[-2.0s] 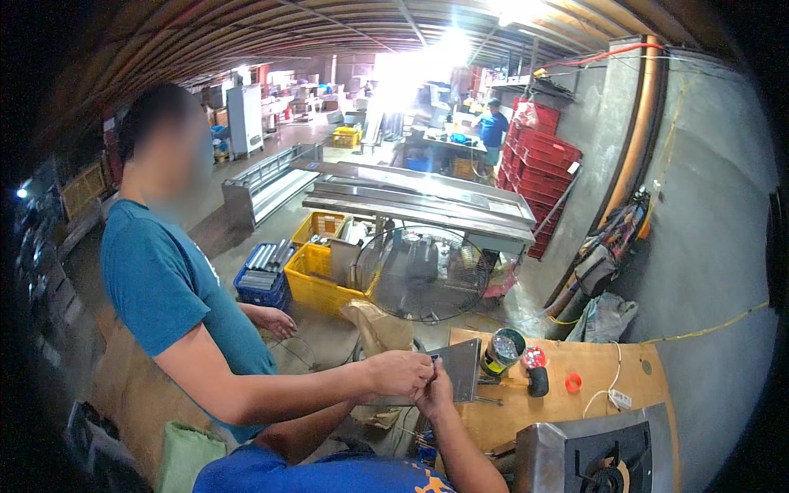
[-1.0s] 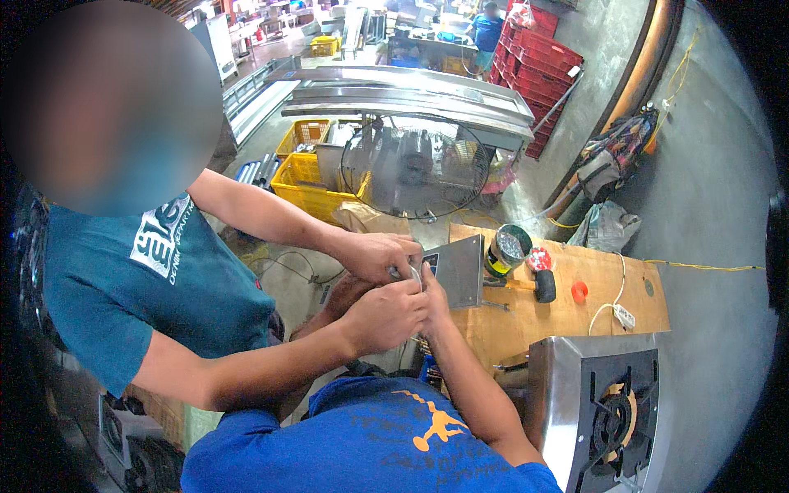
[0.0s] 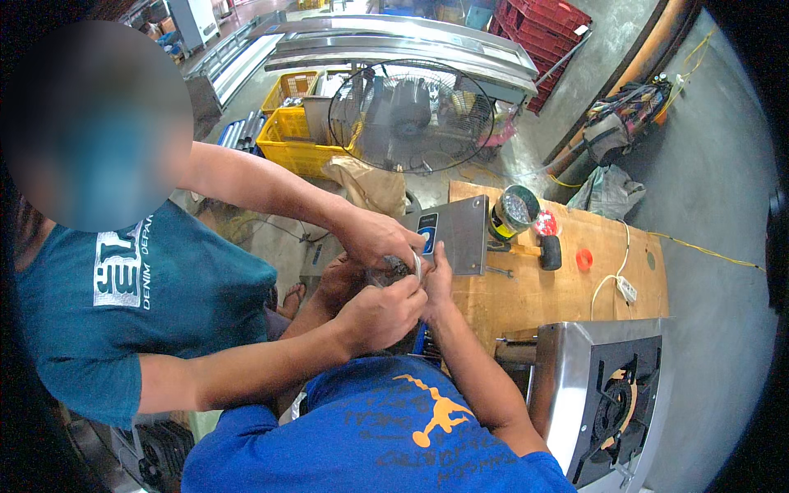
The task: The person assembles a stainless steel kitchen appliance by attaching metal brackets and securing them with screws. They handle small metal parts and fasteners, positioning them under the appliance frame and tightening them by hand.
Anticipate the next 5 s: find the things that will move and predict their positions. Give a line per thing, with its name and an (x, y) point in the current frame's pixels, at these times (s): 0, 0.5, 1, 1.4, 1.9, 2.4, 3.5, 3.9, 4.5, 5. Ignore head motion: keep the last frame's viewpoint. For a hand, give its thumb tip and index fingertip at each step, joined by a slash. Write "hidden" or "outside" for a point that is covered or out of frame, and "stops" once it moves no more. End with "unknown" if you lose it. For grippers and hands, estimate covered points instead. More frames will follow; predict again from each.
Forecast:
small clear plastic bag of parts: (397, 269) (392, 266) (390, 250) (393, 244) (390, 249) (395, 250) (406, 248) (410, 249) (395, 256) (399, 262)
left hand: (407, 319)/(405, 307) (401, 316)/(401, 301) (409, 296)/(413, 279) (415, 288)/(426, 265) (412, 292)/(419, 271) (402, 299)/(405, 283) (401, 294)/(407, 279) (397, 290)/(406, 279) (384, 280)/(393, 269) (401, 285)/(409, 281)

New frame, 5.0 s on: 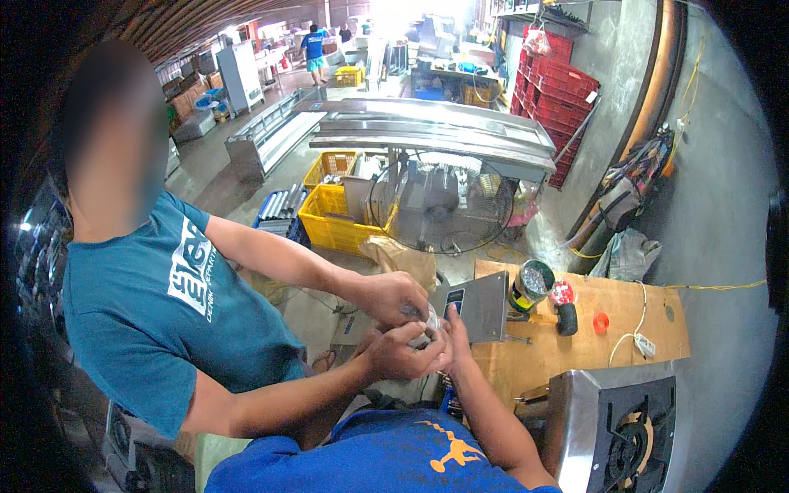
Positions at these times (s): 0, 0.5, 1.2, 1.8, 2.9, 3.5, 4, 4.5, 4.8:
small clear plastic bag of parts: (427, 325) (423, 324) (481, 285) (569, 302) (557, 297) stops
left hand: (427, 341)/(434, 337) (417, 338)/(419, 320) (477, 290)/(484, 281) (558, 297)/(563, 291) (511, 461)/(526, 447) (510, 469)/(516, 457) (523, 465)/(541, 451) (481, 486)/(497, 481) outside
right hand: (454, 304)/(418, 312) (459, 307)/(424, 309) (491, 311)/(471, 310) (508, 416)/(500, 412) outside outside outside outside outside

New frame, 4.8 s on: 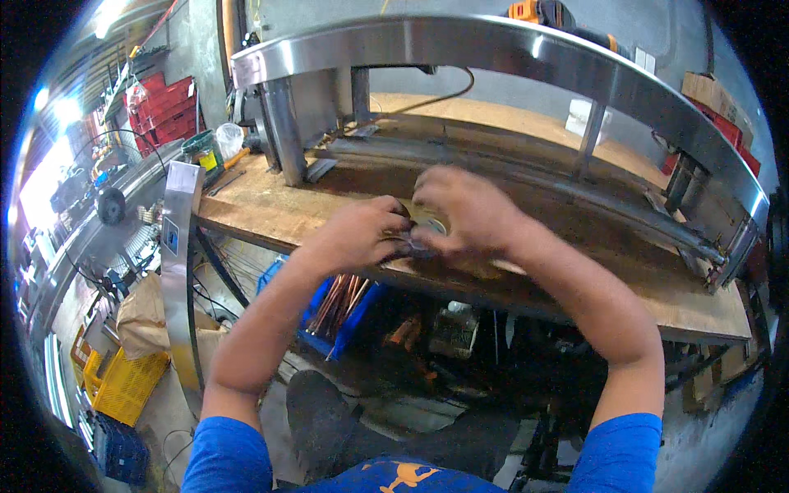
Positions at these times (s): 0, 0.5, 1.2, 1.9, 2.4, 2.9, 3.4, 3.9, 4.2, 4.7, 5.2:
roll of clear tape: (425, 234) (378, 145) (348, 108) (356, 120) (361, 119) (364, 119) (360, 116) (326, 137) (289, 143) (313, 124) (335, 127)
left hand: (401, 249)/(407, 229) (363, 148)/(359, 149) (339, 98)/(340, 109) (339, 117)/(342, 122) (341, 124)/(344, 123) (335, 126)/(333, 109) (337, 129)/(338, 113) (348, 136)/(355, 127) (350, 136)/(358, 129) (350, 125)/(367, 130) (353, 128)/(385, 166)
right hand: (426, 237)/(423, 199) (375, 168)/(370, 120) (348, 117)/(355, 108) (368, 122)/(357, 117) (362, 124)/(356, 120) (367, 124)/(358, 120) (366, 126)/(361, 121) (327, 145)/(319, 130) (296, 149)/(287, 146) (310, 127)/(306, 124) (326, 129)/(329, 122)

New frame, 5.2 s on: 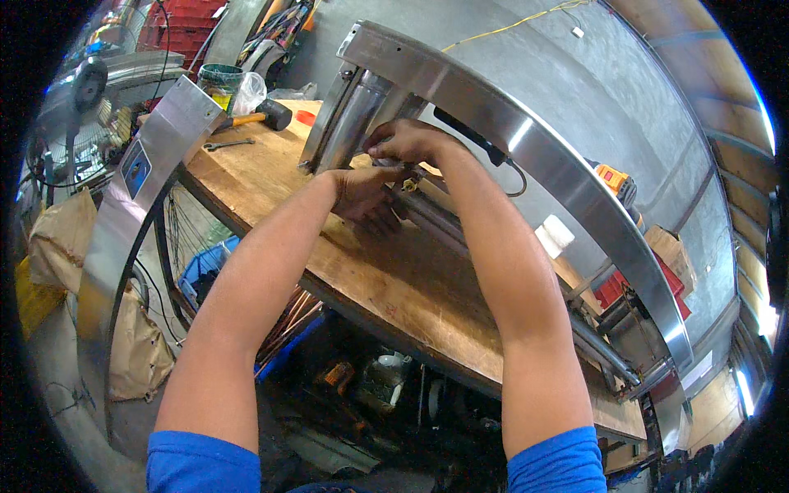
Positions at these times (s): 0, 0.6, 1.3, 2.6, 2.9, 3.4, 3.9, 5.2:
roll of clear tape: (385, 158) (377, 150) hidden (394, 161) (394, 144) (393, 143) (398, 152) (450, 177)
left hand: (408, 173)/(409, 220) (415, 177)/(410, 221) (416, 165)/(413, 172) (405, 154)/(412, 157) (395, 148)/(406, 151) (393, 134)/(412, 142) (392, 121)/(404, 142) (418, 137)/(419, 158)
right hand: (373, 153)/(373, 145) (359, 149)/(361, 142) (425, 171)/(420, 169) (392, 157)/(390, 148) (379, 149)/(382, 138) (377, 141)/(381, 124) (409, 164)/(394, 162) (450, 194)/(447, 173)

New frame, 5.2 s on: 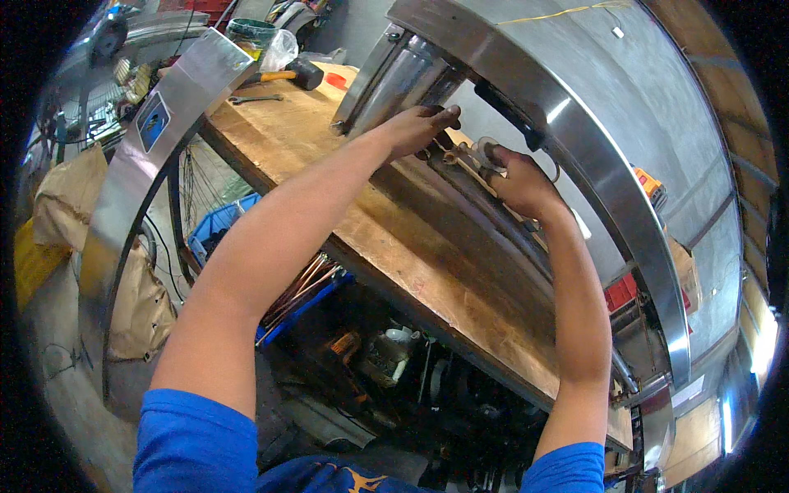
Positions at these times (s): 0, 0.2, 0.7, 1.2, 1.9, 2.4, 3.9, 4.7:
roll of clear tape: (487, 155) (498, 158) hidden hidden hidden (434, 120) (423, 121) hidden
left hand: (459, 110)/(456, 132) (462, 132)/(455, 143) (393, 135)/(401, 121) (398, 152)/(414, 140) (420, 106)/(431, 117) (421, 101)/(433, 116) (425, 96)/(438, 110) (438, 114)/(439, 128)
right hand: (486, 172)/(483, 150) (493, 187)/(489, 162) (435, 160)/(435, 154) (432, 143)/(436, 131) (443, 139)/(437, 129) (448, 133)/(424, 122) (427, 121)/(423, 127) (437, 134)/(440, 129)

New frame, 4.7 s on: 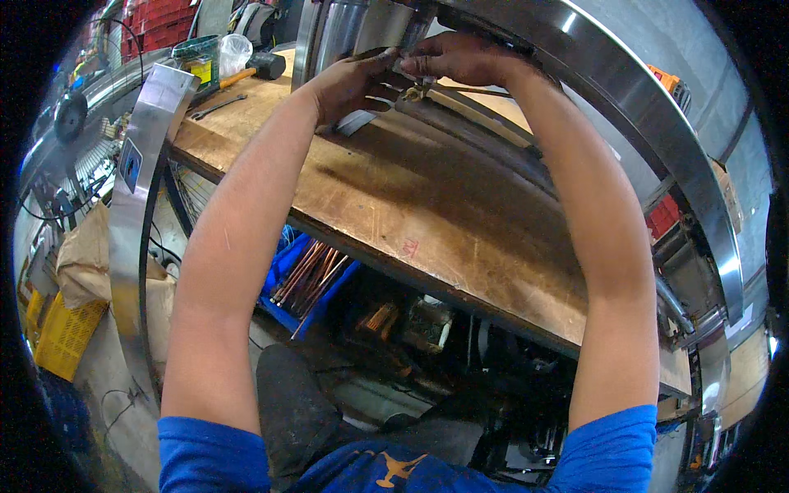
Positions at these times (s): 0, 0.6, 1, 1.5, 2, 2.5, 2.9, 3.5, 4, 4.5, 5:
roll of clear tape: hidden hidden (436, 78) (443, 70) (458, 75) (466, 86) (447, 93) (383, 45) (396, 63) hidden hidden
left hand: (395, 52)/(407, 67) (399, 55)/(404, 62) (403, 65)/(406, 72) (422, 74)/(424, 80) (429, 74)/(433, 83) (429, 73)/(437, 80) (423, 66)/(431, 77) (363, 17)/(392, 40) (386, 30)/(409, 56) (426, 72)/(418, 76) (404, 72)/(412, 76)
right hand: (398, 72)/(408, 68) (399, 64)/(400, 68) (420, 70)/(426, 76) (446, 89)/(444, 75) (458, 91)/(459, 81) (464, 88)/(476, 75) (439, 99)/(438, 77) (384, 56)/(378, 41) (395, 79)/(395, 77) (434, 78)/(429, 78) (432, 89)/(436, 91)

